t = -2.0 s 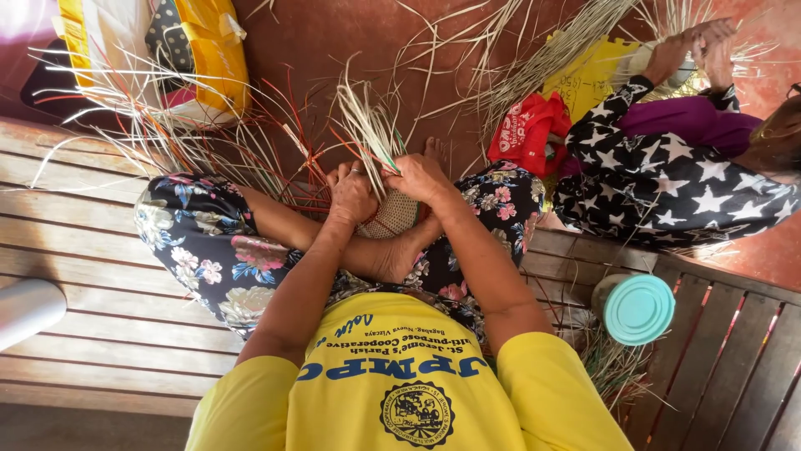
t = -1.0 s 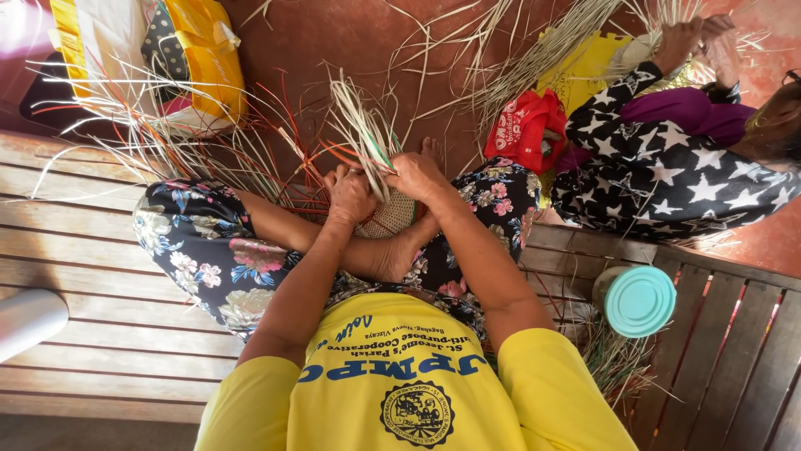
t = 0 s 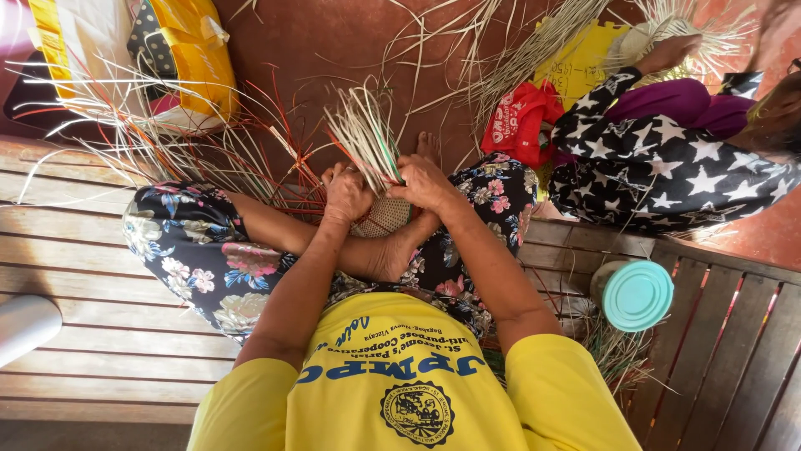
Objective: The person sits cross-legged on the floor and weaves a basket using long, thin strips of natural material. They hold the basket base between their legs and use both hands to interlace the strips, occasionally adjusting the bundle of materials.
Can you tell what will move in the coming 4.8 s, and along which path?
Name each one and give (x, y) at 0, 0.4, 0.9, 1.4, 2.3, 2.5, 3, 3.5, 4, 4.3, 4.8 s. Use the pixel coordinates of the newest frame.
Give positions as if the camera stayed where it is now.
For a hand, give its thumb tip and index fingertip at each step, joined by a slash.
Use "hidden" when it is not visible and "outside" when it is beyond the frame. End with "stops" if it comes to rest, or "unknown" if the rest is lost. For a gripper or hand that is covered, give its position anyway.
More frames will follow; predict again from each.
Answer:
left hand: (370, 184)/(367, 184) (375, 189)/(369, 190) (378, 191)/(371, 188) (379, 187)/(372, 189) (383, 185)/(374, 189) (374, 185)/(370, 189) (377, 187)/(373, 190) (390, 185)/(379, 181) (372, 182)/(371, 184) (368, 182)/(368, 184) (373, 175)/(369, 185)
right hand: (386, 197)/(400, 187) (384, 181)/(399, 177) (386, 179)/(397, 176) (394, 188)/(410, 182) (390, 182)/(404, 168) (395, 200)/(406, 189) (389, 187)/(404, 179) (388, 171)/(398, 166) (400, 187)/(409, 179) stops

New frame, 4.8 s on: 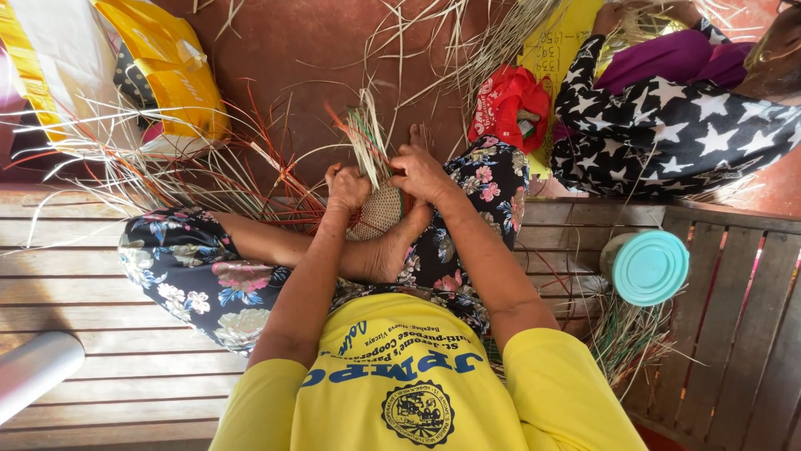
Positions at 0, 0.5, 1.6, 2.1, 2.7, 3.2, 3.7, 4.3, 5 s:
right hand: (386, 183)/(399, 175) (388, 181)/(399, 175) (388, 176)/(406, 172) (387, 166)/(394, 164) (390, 192)/(400, 184) (389, 175)/(395, 170) (386, 168)/(389, 166) (388, 172)/(391, 165) (384, 166)/(388, 160)

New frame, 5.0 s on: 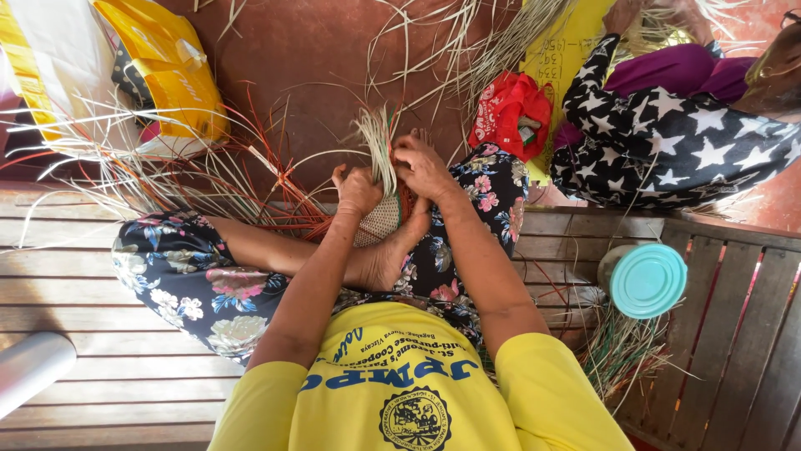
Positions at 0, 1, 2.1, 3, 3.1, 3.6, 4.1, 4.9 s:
left hand: (385, 180)/(377, 185) (387, 178)/(374, 186) (289, 106)/(288, 101) (401, 166)/(408, 159) (396, 161)/(395, 163) (372, 150)/(359, 143) (401, 201)/(408, 188) (391, 174)/(386, 171)
right hand: (389, 169)/(393, 163) (400, 188)/(400, 177) (401, 290)/(388, 282) (527, 202)/(531, 206) (458, 168)/(449, 160) (380, 154)/(374, 149) (485, 99)/(495, 102) (393, 167)/(397, 161)

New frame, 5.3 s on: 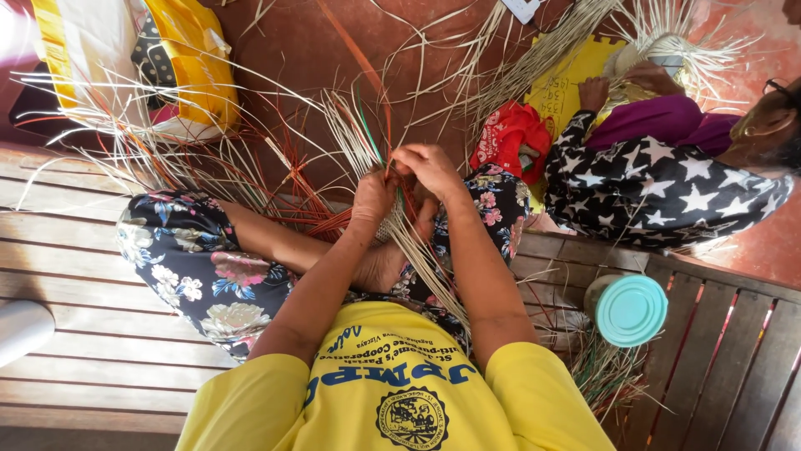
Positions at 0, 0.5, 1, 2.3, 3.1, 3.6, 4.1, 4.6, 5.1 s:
partly woven straw basket with loose strands: (389, 215) (388, 217) (392, 218) (392, 216) (381, 215) (372, 212) stops
left hand: (398, 180)/(393, 182) (389, 173)/(376, 169) (409, 187)/(401, 184) (393, 182)/(392, 183) (393, 162)/(398, 174) (352, 199)/(355, 197) (356, 200)/(359, 195) (337, 169)/(339, 172) (348, 183)/(343, 175)
right hand: (394, 161)/(392, 167) (409, 154)/(407, 157) (406, 152)/(405, 164) (383, 160)/(377, 164) (456, 121)/(458, 108) (398, 170)/(400, 164) stops

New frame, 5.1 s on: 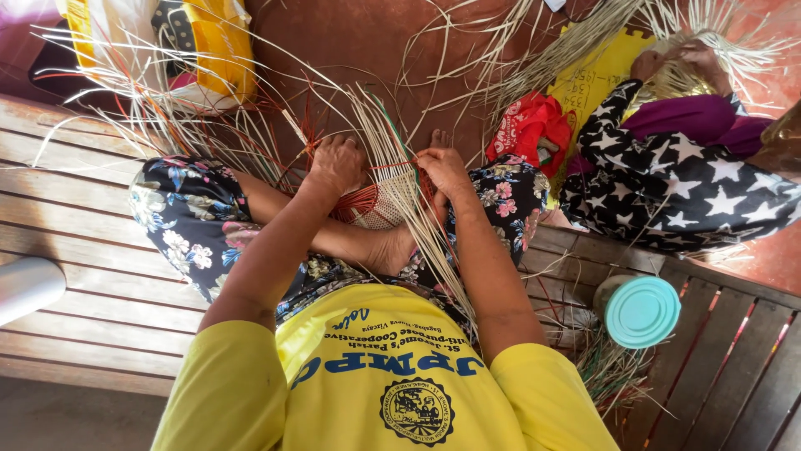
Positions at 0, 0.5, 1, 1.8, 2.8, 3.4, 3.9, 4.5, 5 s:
left hand: (364, 171)/(359, 163) (349, 177)/(349, 176) (290, 169)/(280, 170) (146, 231)/(146, 230) (370, 183)/(367, 174) (380, 190)/(370, 181) (370, 182)/(367, 179) (374, 184)/(370, 180) (379, 188)/(371, 183)
right hand: (415, 158)/(417, 153) (416, 156)/(416, 150) (419, 151)/(417, 149) (417, 187)/(417, 168) (379, 190)/(387, 186) (367, 180)/(383, 182) (379, 195)/(391, 193) (376, 185)/(389, 183) (379, 181)/(390, 182)

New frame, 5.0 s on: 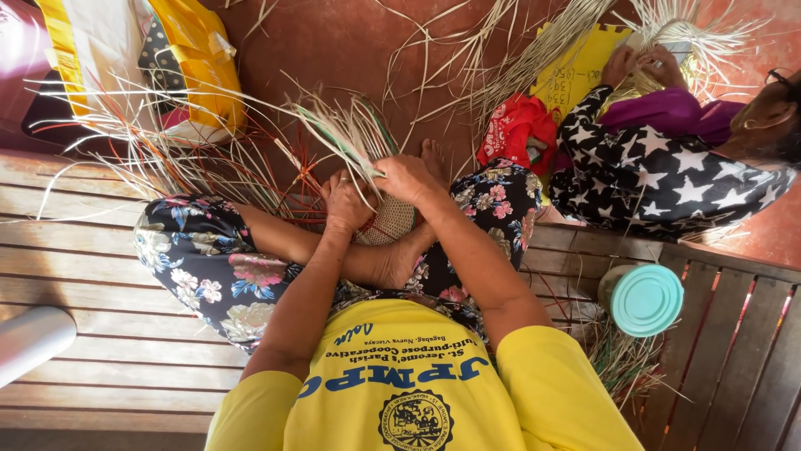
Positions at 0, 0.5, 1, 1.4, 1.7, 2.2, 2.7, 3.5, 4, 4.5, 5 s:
right hand: (375, 187)/(386, 186) (378, 187)/(386, 189) (381, 201)/(389, 194) (378, 190)/(392, 185) (386, 198)/(396, 189) (388, 202)/(405, 195) (386, 197)/(401, 194) (392, 191)/(402, 187) (395, 200)/(399, 193) (390, 202)/(394, 193) (393, 196)/(399, 188)

